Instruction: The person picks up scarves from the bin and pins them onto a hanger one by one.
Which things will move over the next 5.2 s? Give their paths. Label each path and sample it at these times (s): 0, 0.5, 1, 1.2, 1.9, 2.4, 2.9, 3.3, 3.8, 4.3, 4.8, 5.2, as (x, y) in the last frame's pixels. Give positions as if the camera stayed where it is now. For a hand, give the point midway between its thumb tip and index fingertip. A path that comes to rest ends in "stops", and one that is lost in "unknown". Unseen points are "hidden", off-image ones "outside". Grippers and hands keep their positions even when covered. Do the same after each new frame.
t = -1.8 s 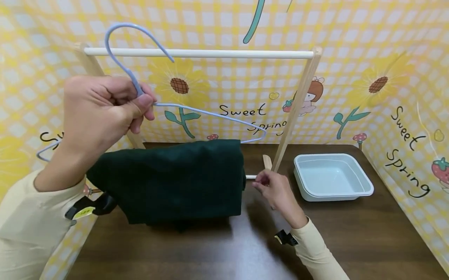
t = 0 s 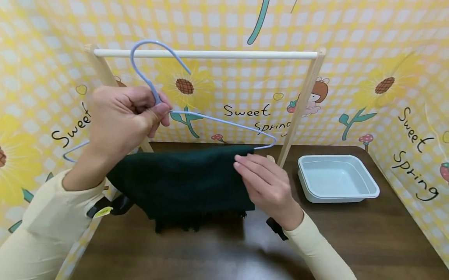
light blue wire hanger: (173, 112) (182, 122) (187, 122) (186, 122) (194, 120) (206, 126) (192, 108) (188, 95) (189, 98) (190, 99) (179, 103) (171, 108)
dark green fringed scarf: (188, 185) (189, 194) (197, 190) (199, 193) (196, 201) (193, 205) (193, 177) (194, 171) (198, 172) (202, 176) (191, 180) (179, 181)
left hand: (163, 109) (167, 124) (171, 125) (170, 125) (180, 123) (192, 126) (177, 109) (173, 96) (174, 99) (173, 100) (163, 105) (158, 110)
right hand: (229, 165) (213, 162) (231, 154) (224, 160) (170, 167) (164, 158) (172, 205) (178, 216) (178, 195) (170, 204) (185, 220) (214, 229)

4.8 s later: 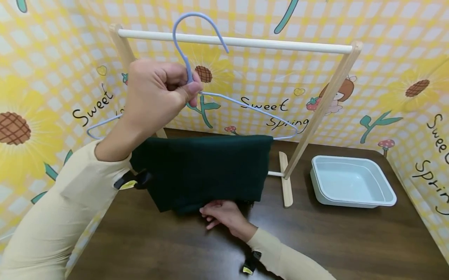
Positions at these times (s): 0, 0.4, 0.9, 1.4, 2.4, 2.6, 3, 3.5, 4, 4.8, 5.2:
light blue wire hanger: (203, 93) (194, 98) (183, 98) (175, 100) (175, 105) (174, 104) (170, 103) (172, 109) (177, 112) (181, 114) (183, 116)
dark green fringed scarf: (206, 171) (197, 172) (192, 174) (185, 173) (184, 176) (183, 176) (181, 177) (180, 180) (179, 183) (182, 185) (184, 188)
teal clothespin: hidden hidden (248, 197) (246, 196) (247, 195) (247, 196) (251, 192) (249, 192) (223, 177) (184, 156) (170, 156)
left hand: (188, 94) (181, 99) (173, 97) (162, 100) (164, 105) (162, 104) (160, 103) (159, 110) (164, 113) (168, 114) (170, 116)
right hand: (195, 209) (223, 220) (245, 203) (238, 196) (244, 194) (244, 194) (248, 192) (246, 189) (225, 172) (183, 152) (171, 151)

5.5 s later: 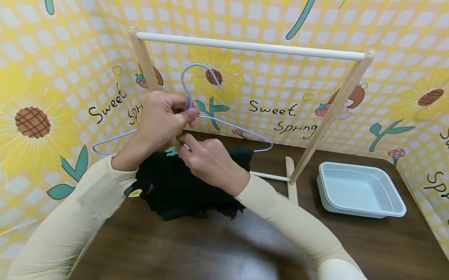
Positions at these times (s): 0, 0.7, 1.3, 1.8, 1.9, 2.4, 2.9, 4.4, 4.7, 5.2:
light blue wire hanger: (201, 117) (213, 118) (216, 122) (219, 122) (219, 123) (221, 125) (225, 128) (231, 133) (222, 125) (207, 118)
dark green fringed scarf: (196, 190) (201, 195) (204, 195) (209, 198) (209, 199) (208, 201) (209, 201) (214, 204) (213, 203) (205, 185)
teal clothespin: (172, 152) (162, 157) hidden hidden hidden hidden hidden hidden hidden (156, 159)
left hand: (187, 118) (198, 119) (201, 123) (205, 122) (205, 123) (207, 125) (212, 128) (216, 134) (209, 126) (193, 119)
right hand: (173, 145) (166, 149) (174, 153) (174, 152) (177, 153) (177, 152) (181, 157) (178, 160) (166, 163) (206, 197)

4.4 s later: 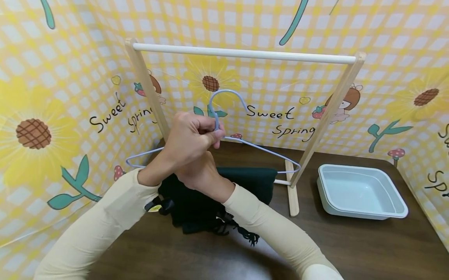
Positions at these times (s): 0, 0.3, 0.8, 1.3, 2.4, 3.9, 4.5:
light blue wire hanger: (227, 138) (218, 131) (204, 124) (186, 113) (163, 95) (174, 116) (180, 119)
dark green fringed scarf: (212, 208) (210, 207) (202, 190) (195, 184) (182, 172) (180, 188) (183, 189)
teal clothespin: hidden hidden (153, 165) (138, 160) (116, 150) (121, 163) (127, 165)
yellow clothespin: hidden hidden hidden hidden (230, 201) hidden (255, 201)
left hand: (212, 140) (205, 132) (189, 125) (174, 114) (147, 95) (164, 115) (166, 122)
right hand: (177, 166) (164, 169) (205, 202) (227, 213) (223, 203) (231, 210) (250, 201)

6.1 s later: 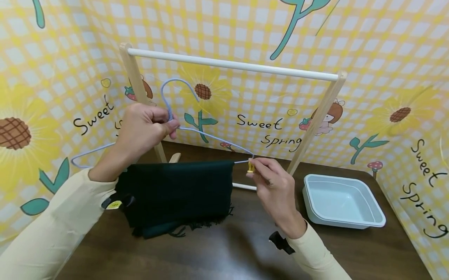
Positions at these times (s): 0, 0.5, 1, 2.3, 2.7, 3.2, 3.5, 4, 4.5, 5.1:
light blue wire hanger: (181, 128) (186, 126) (193, 127) (198, 136) (202, 140) (197, 140) (194, 139) (191, 134) (191, 135) (187, 134)
dark green fringed scarf: (179, 198) (183, 195) (186, 195) (184, 196) (187, 198) stops
yellow clothespin: (251, 167) (242, 162) (236, 159) (233, 163) (234, 165) (232, 166) (231, 163) (229, 159) stops
left hand: (168, 130) (170, 128) (181, 127) (183, 139) (188, 141) (183, 141) (182, 140) (180, 136) (182, 135) (177, 134)
right hand: (241, 165) (231, 161) (225, 158) (224, 156) (224, 156) (224, 158) (226, 163) (230, 188) (242, 204) (272, 188)

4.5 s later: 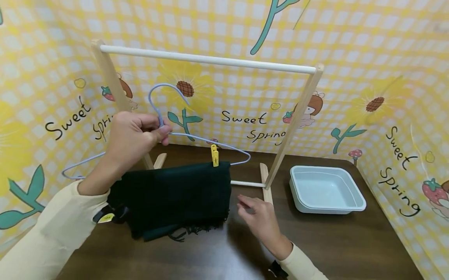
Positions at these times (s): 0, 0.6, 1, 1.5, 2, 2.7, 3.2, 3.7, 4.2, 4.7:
light blue wire hanger: (173, 134) (169, 133) (163, 127) (157, 123) (149, 119) (145, 117) (143, 112) (139, 104) (130, 95) (129, 89)
dark green fringed scarf: (174, 201) (173, 201) (170, 198) (166, 193) (159, 192) (156, 191) (154, 189) (151, 183) (145, 175) (144, 171)
teal clothespin: hidden hidden (113, 176) (109, 173) (100, 172) (92, 171) (91, 167) (87, 160) (79, 153) (77, 148)
yellow clothespin: (215, 156) (212, 154) (208, 147) (205, 143) (199, 140) (194, 138) (192, 135) (186, 127) (179, 118) (178, 113)
left hand: (163, 134) (158, 134) (150, 129) (148, 123) (139, 121) (135, 117) (129, 115) (131, 103) (123, 94) (119, 90)
right hand: (230, 200) (259, 183) (271, 172) (275, 165) (275, 160) (271, 154) stops

